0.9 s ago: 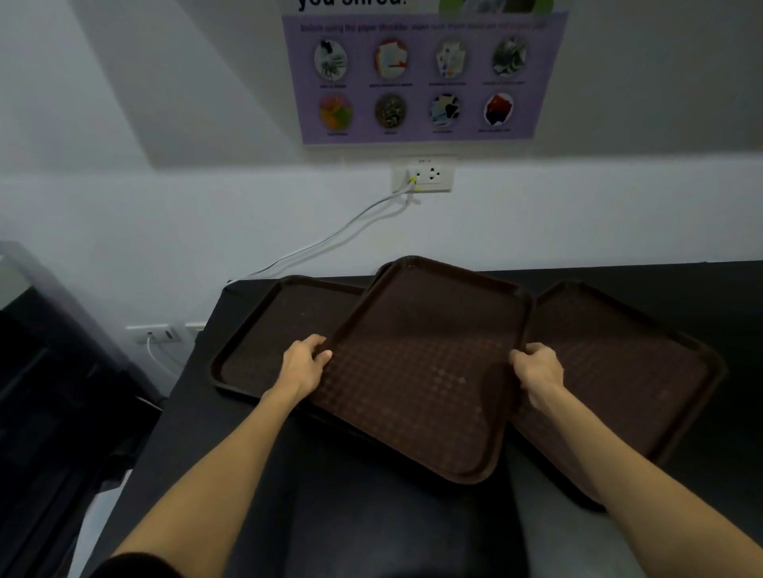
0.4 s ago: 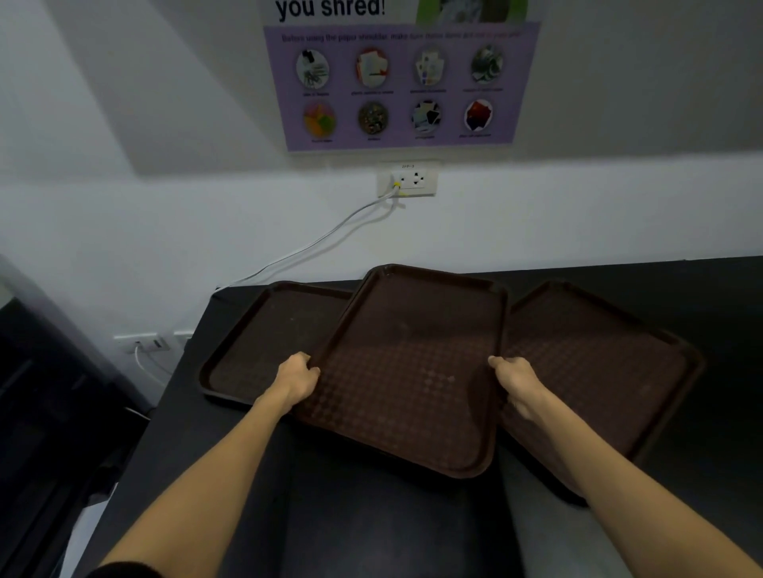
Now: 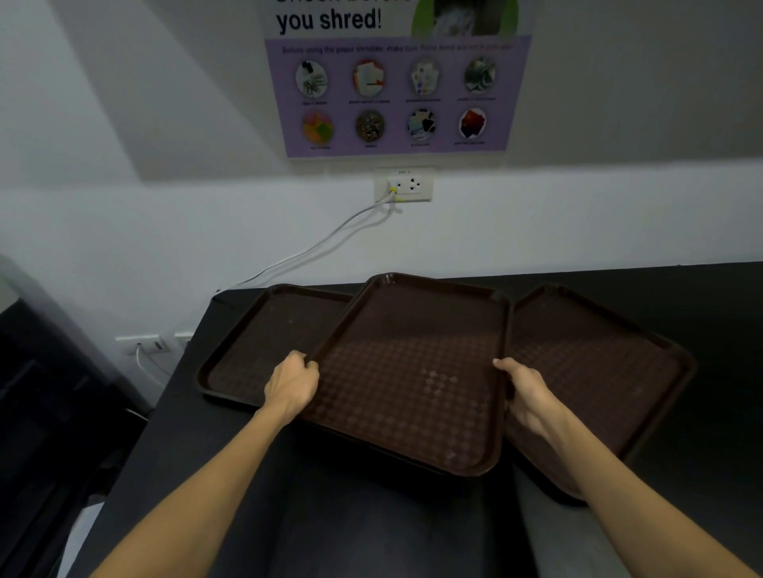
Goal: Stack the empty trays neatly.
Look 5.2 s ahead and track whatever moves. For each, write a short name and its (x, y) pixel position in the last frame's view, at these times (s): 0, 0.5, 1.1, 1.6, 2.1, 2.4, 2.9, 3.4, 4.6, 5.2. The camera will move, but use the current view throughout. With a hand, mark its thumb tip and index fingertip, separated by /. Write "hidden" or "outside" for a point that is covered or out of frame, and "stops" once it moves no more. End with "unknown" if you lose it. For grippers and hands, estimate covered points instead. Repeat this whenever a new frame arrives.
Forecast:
brown plastic tray: (414, 369) (470, 354) (592, 311) (565, 367) (569, 375) (573, 379) (576, 378) (597, 393) (446, 324) (339, 351)
left hand: (310, 359)/(304, 355) (367, 340)/(369, 339) (492, 320)/(479, 299) (445, 343)/(449, 340) (443, 341)/(432, 336) (448, 348)/(438, 343) (476, 385)/(471, 401) (492, 395)/(478, 416) (331, 344)/(312, 356) (226, 352)/(220, 354)
right hand: (494, 364)/(484, 369) (551, 351)/(569, 345) (674, 318)/(668, 312) (668, 346)/(666, 350) (674, 374)/(700, 389) (671, 317)/(674, 317) (661, 331)/(662, 333) (678, 344)/(684, 347) (531, 284)/(529, 296) (427, 331)/(431, 347)

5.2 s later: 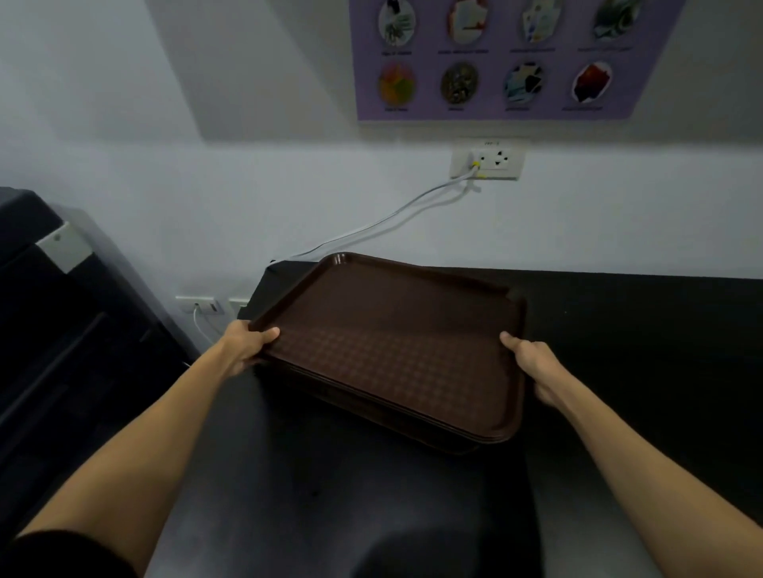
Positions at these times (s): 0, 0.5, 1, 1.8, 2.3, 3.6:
brown plastic tray: (396, 343) (382, 344) (382, 348) (365, 367) (361, 400) (304, 369)
left hand: (278, 331)/(273, 331) (263, 330)/(253, 334) (279, 354)/(266, 371) (318, 408)/(288, 398) (290, 479)/(254, 443) (207, 405)/(201, 363)
right hand: (499, 333)/(500, 350) (489, 340)/(504, 364) (495, 339)/(496, 335) (471, 329)/(472, 324) (466, 413)/(469, 394) (382, 395)/(388, 393)

